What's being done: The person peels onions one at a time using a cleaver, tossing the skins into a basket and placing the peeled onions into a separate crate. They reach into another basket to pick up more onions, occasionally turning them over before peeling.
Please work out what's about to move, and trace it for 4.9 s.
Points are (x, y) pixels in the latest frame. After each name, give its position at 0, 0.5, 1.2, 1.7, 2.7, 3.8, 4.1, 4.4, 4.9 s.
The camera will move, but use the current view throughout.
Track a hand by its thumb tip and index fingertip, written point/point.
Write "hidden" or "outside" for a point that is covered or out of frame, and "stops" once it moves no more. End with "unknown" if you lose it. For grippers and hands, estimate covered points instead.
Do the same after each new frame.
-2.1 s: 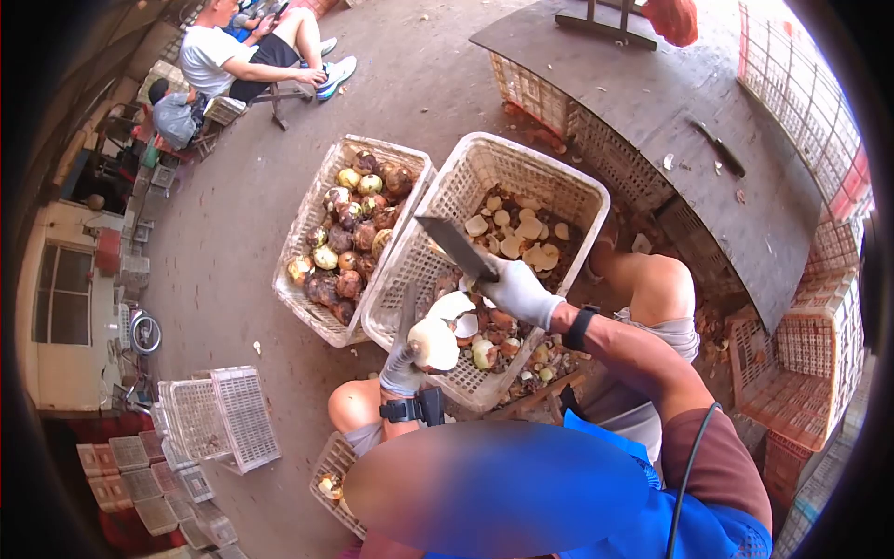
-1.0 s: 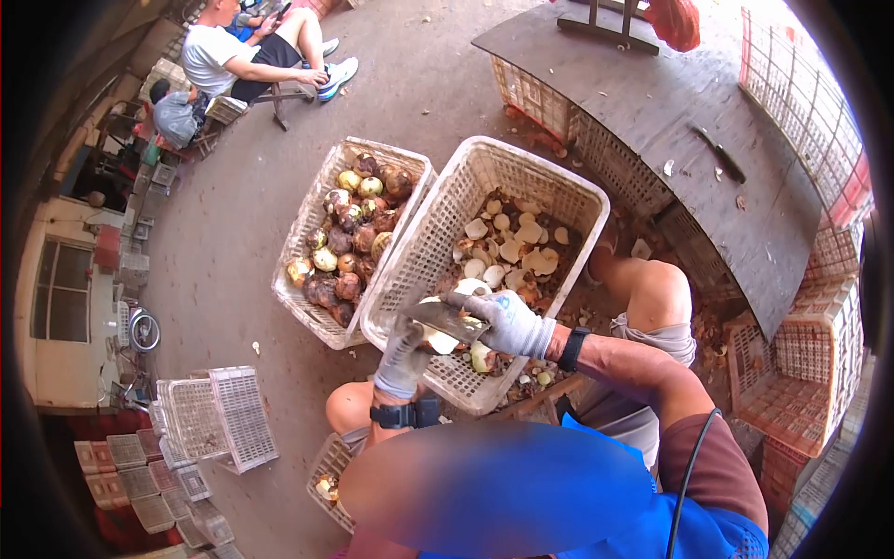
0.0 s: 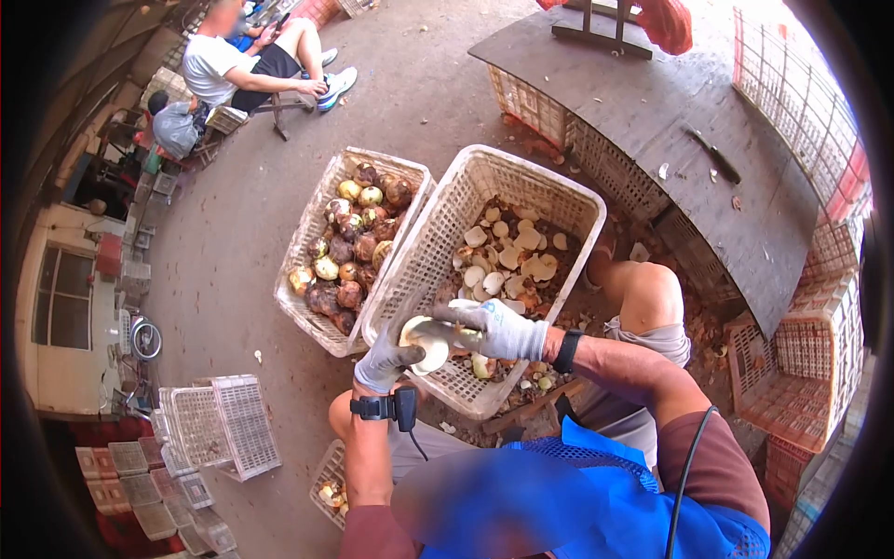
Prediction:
steel cleaver: (447, 333) (450, 287) (448, 295) (453, 374) (451, 372) (441, 325) (449, 306) (445, 308) (478, 251)
peeled white onion: (423, 344) (432, 336) (427, 322) (419, 330) (430, 327) (442, 360) (446, 379) (443, 339) (451, 358)
left hand: (422, 351)/(423, 297) (424, 346)/(423, 292) (406, 328)/(414, 293) (414, 335)/(412, 307) (418, 329)/(432, 311) (439, 369)/(444, 313) (437, 387)/(459, 334) (411, 349)/(446, 315) (442, 370)/(440, 308)
right hand: (461, 337)/(430, 309) (464, 330)/(449, 314) (461, 325)/(448, 291) (471, 358)/(446, 317) (478, 347)/(445, 303) (475, 340)/(441, 284) (485, 340)/(466, 324) (477, 326)/(456, 296) (496, 270)/(488, 226)

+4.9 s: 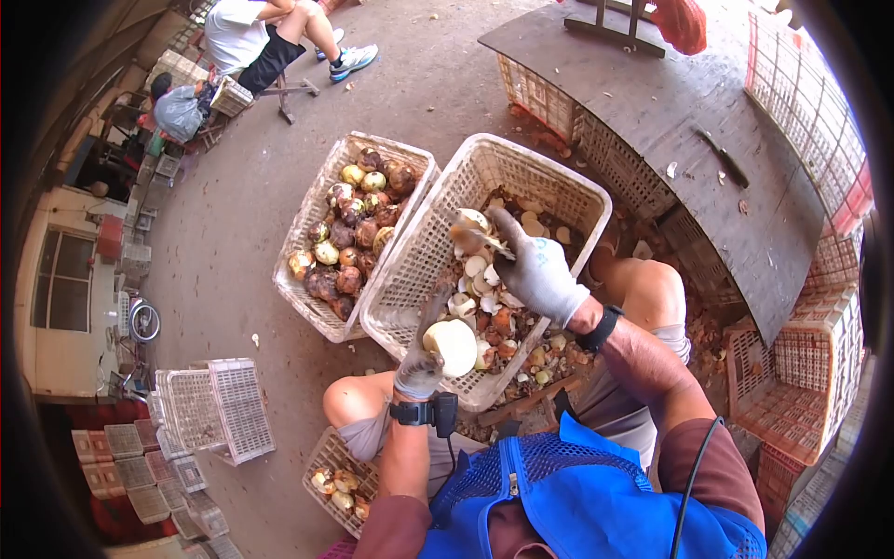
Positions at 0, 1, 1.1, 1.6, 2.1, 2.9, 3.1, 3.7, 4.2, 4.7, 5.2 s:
steel cleaver: (482, 240) (397, 395) (422, 458) (439, 473) (416, 400) (396, 404) (440, 316) (435, 293) (448, 281) (469, 284) (484, 274)
peeled white onion: (450, 348) (311, 546) (318, 515) (379, 450) (381, 450) (383, 445) (359, 442) outside outside outside hidden
left hand: (440, 360)/(440, 296) outside/(244, 504) (357, 529)/(251, 473) (414, 462)/(352, 400) (416, 474)/(362, 416) (414, 463)/(360, 400) (375, 474)/(291, 381) outside/(279, 550) outside outside outside
right hand: (499, 261)/(493, 215) (413, 399)/(384, 379) (421, 449)/(389, 431) (462, 439)/(425, 420) (460, 401)/(437, 377) (464, 403)/(444, 381) (466, 360)/(458, 352) (451, 335)/(455, 339) (460, 316)/(462, 323) (479, 306)/(483, 311) (488, 310)/(489, 316)

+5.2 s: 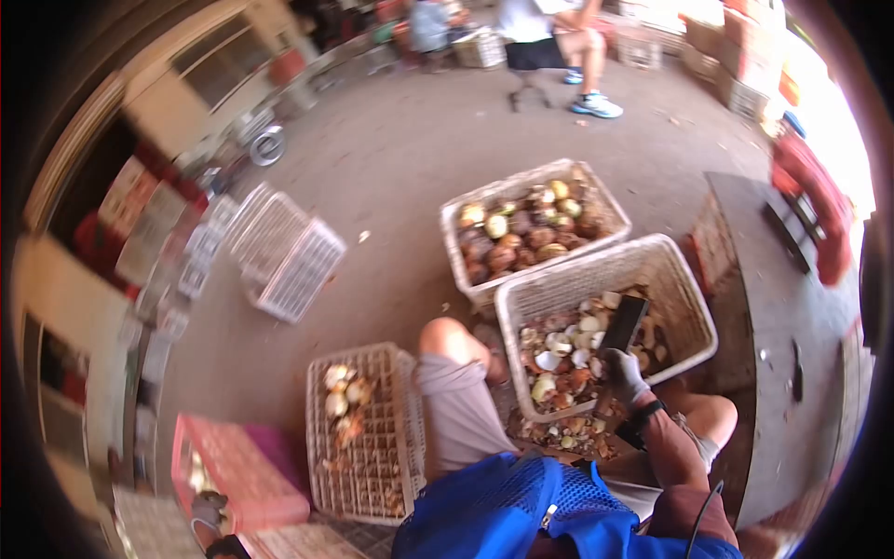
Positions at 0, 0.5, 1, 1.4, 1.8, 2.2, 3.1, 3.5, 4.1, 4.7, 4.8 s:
steel cleaver: (623, 326) (620, 311) (620, 309) (621, 309) (624, 315) (625, 315) (625, 312) (622, 311) (614, 282) (612, 329) (612, 328)
large mottled yellow onion: (550, 253) (550, 253) (550, 253) (550, 253) (550, 253) (552, 254) (556, 257) (539, 240) (571, 303) (593, 355) (586, 355)
left hand: (223, 489)/(214, 481) (469, 251)/(470, 234) (545, 244)/(560, 240) (562, 250)/(566, 254) (545, 249)/(557, 249) (553, 253)/(564, 253) (551, 261)/(565, 253) (534, 231)/(543, 231) (571, 286)/(582, 294) (586, 349)/(598, 348) (577, 352)/(592, 351)
right hand: (606, 352)/(603, 356) (610, 340)/(611, 332) (611, 331)/(612, 333) (613, 330)/(612, 333) (617, 334)/(615, 338) (618, 336)/(615, 340) (619, 331)/(616, 336) (615, 329)/(613, 333) (603, 310)/(597, 310) (594, 361)/(583, 361) (599, 357)/(588, 361)

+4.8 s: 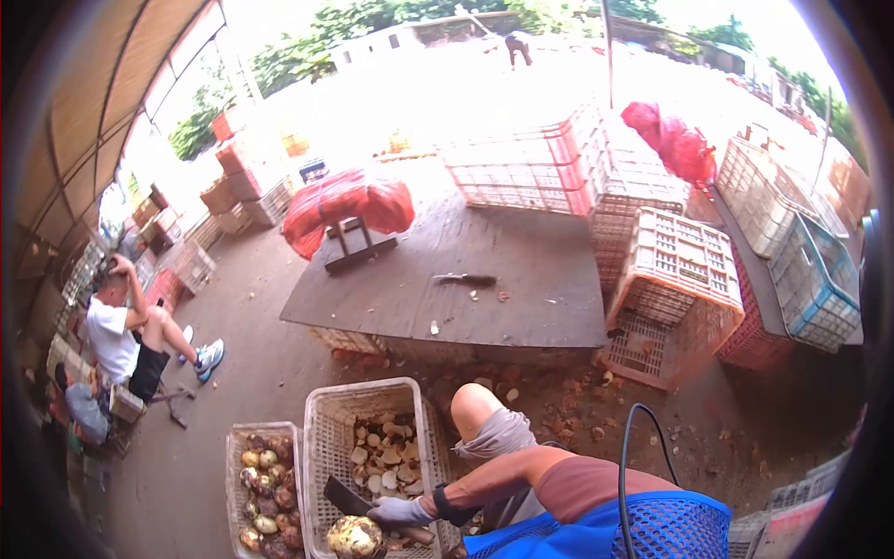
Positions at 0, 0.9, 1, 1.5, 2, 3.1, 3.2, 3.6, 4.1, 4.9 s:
steel cleaver: (348, 499) (337, 554) (337, 555) outside outside (340, 494) (335, 501) (331, 488) outside outside
large mottled yellow onion: (355, 537) (349, 547) (349, 549) outside outside outside outside (299, 551) outside (306, 552)
left hand: (342, 550)/(355, 529) (356, 545)/(365, 524) (355, 546)/(364, 526) outside/(368, 545) outside/(343, 547) outside/(332, 536) outside/(323, 539) (346, 555)/(308, 532) outside/(339, 536) (316, 558)/(338, 535)
right hand: (369, 518)/(374, 525) (385, 541)/(363, 533) (388, 537)/(365, 531) (390, 554)/(361, 558) (389, 535)/(370, 527) (363, 522)/(365, 520) (355, 523)/(361, 527) (352, 518)/(358, 523) (377, 558)/(352, 548) (382, 549)/(356, 535)

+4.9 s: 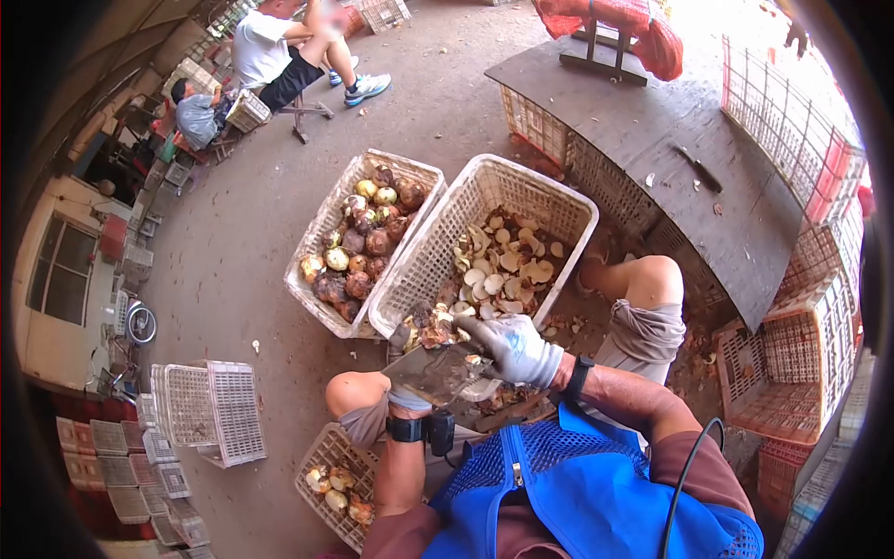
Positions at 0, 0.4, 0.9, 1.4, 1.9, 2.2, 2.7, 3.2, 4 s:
steel cleaver: (436, 373) (443, 352) (492, 274) (457, 308) (543, 241) (464, 349) (463, 325) (477, 291) (486, 267)
large mottled yellow onion: (429, 333) (434, 337) (449, 339) (436, 326) (463, 351) (450, 322) (446, 330) (454, 338) (478, 323)
left hand: (393, 330)/(439, 315) (396, 329)/(430, 315) (414, 318)/(437, 305) (451, 336)/(444, 314) (452, 349)/(450, 322) (430, 332)/(445, 321) (422, 328)/(432, 311) (436, 332)/(441, 314) (444, 283)/(459, 284)
right hand: (478, 361)/(465, 329) (469, 358)/(452, 313) (477, 320)/(483, 327) (471, 338)/(464, 326) (518, 285)/(521, 291) (500, 343)/(489, 320) (489, 340)/(481, 319) (493, 313)/(486, 291) (493, 291)/(481, 311)

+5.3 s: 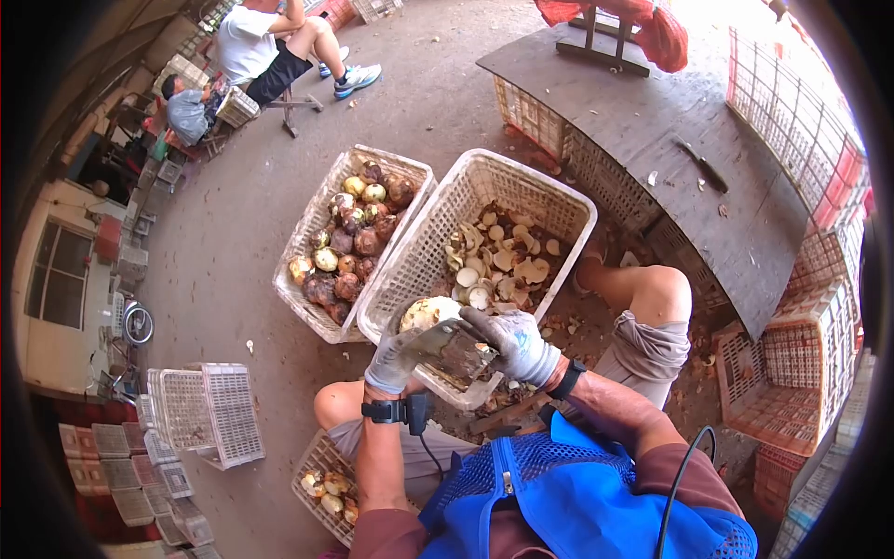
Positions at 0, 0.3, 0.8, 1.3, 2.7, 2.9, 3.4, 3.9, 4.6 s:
steel cleaver: (454, 355) (460, 354) (476, 329) (470, 276) (443, 319) (444, 383) (445, 374) (428, 340) (486, 282)
large mottled yellow onion: (430, 319) (430, 329) (443, 315) (429, 321) (441, 325) (430, 326) (432, 332) (449, 339) (433, 323)
left hand: (415, 328)/(423, 302) (416, 343)/(428, 305) (427, 323)/(415, 294) (423, 317)/(417, 294) (438, 339)/(429, 305) (436, 344)/(429, 308) (442, 354)/(428, 310) (438, 346)/(444, 320) (430, 349)/(413, 306)
right hand: (480, 347)/(463, 310) (476, 345)/(456, 302) (471, 330)/(475, 284) (487, 309)/(489, 257) (481, 334)/(468, 301) (479, 355)/(464, 330) (483, 343)/(476, 327) (478, 329)/(474, 319) (474, 323)/(477, 328)

